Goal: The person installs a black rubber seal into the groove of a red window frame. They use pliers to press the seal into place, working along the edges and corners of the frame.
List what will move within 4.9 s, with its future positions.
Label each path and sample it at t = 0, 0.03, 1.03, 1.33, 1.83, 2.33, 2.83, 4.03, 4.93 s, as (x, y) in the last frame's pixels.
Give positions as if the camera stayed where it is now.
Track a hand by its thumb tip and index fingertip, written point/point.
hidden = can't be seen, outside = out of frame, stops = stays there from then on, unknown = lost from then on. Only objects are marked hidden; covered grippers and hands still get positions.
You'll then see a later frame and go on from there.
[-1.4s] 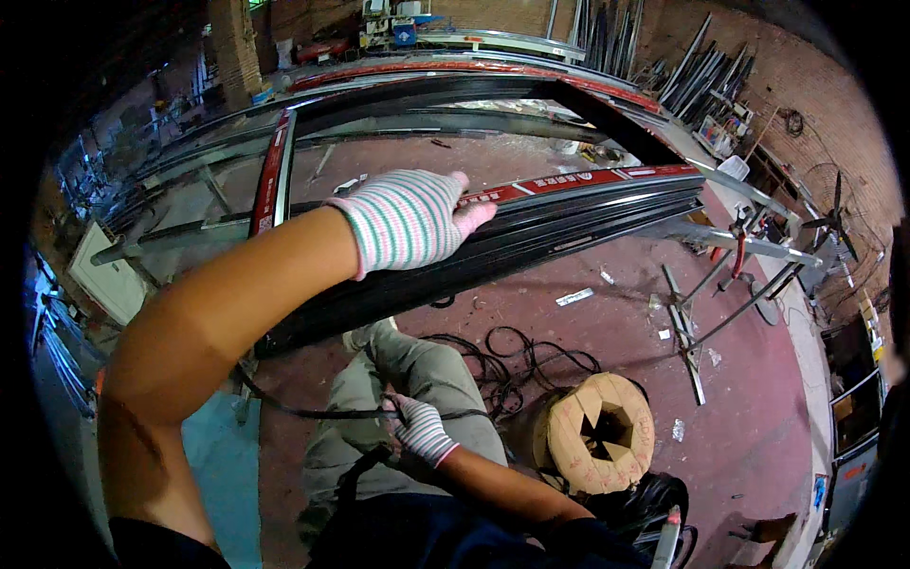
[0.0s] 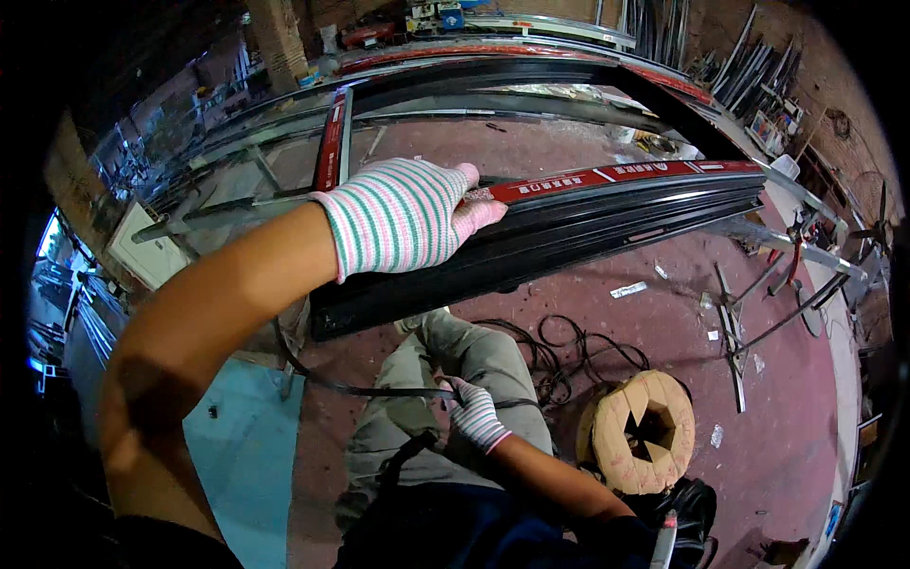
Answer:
black rubber seal strip: (373, 391) (373, 392) (379, 386) (375, 390) (374, 387) (378, 397) hidden (483, 307) (427, 334)
black-handled scissors: (452, 393) (451, 392) (457, 391) (456, 391) (459, 392) (465, 389) (523, 302) (523, 328) (573, 424)
left hand: (492, 208)/(454, 190) (492, 209)/(453, 191) (490, 210)/(450, 196) (494, 212)/(445, 195) (483, 216)/(447, 198) (477, 241)/(439, 218) (368, 292)/(332, 228) (388, 396)/(356, 336) (403, 357)/(418, 352)
right hand: (444, 387)/(443, 379) (443, 389)/(442, 379) (446, 388)/(446, 378) (445, 388)/(444, 378) (449, 391)/(447, 376) (461, 402)/(459, 377) (498, 309)/(508, 291) (510, 333)/(525, 316) (542, 471)/(538, 454)

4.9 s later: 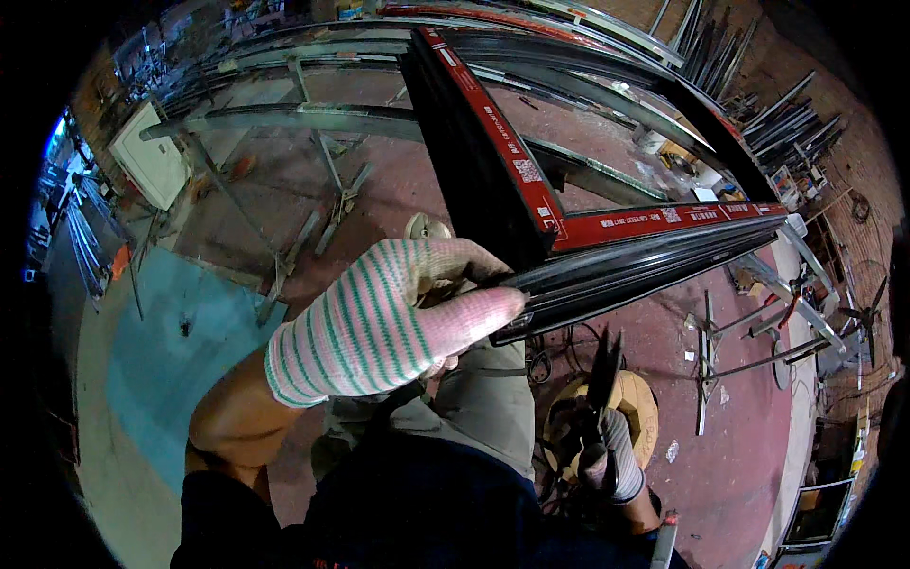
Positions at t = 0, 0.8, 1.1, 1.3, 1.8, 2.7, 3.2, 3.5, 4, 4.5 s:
black rubber seal strip: (533, 279) (528, 276) (528, 275) (524, 274) (526, 274) (322, 371) (406, 388) (472, 392) (504, 386) (502, 385)
black-handled scissors: (600, 398) (546, 383) (545, 377) (548, 370) (549, 360) (626, 391) (609, 373) (568, 402) (550, 402) (567, 385)
left hand: (515, 296)/(507, 295) (508, 284)/(500, 290) (515, 286)/(506, 286) (518, 286)/(508, 285) (517, 284)/(512, 286) (130, 295)/(155, 273) (219, 331)/(209, 326) (433, 367)/(431, 345) (485, 388)/(477, 379) (472, 386)/(467, 376)
right hand: (565, 439)/(560, 422) (524, 432)/(518, 411) (523, 424)/(520, 405) (526, 421)/(521, 403) (531, 413)/(521, 390) (599, 412)/(589, 410) (590, 389)/(587, 377) (556, 395)/(559, 388) (534, 389)/(535, 391) (543, 383)/(541, 389)

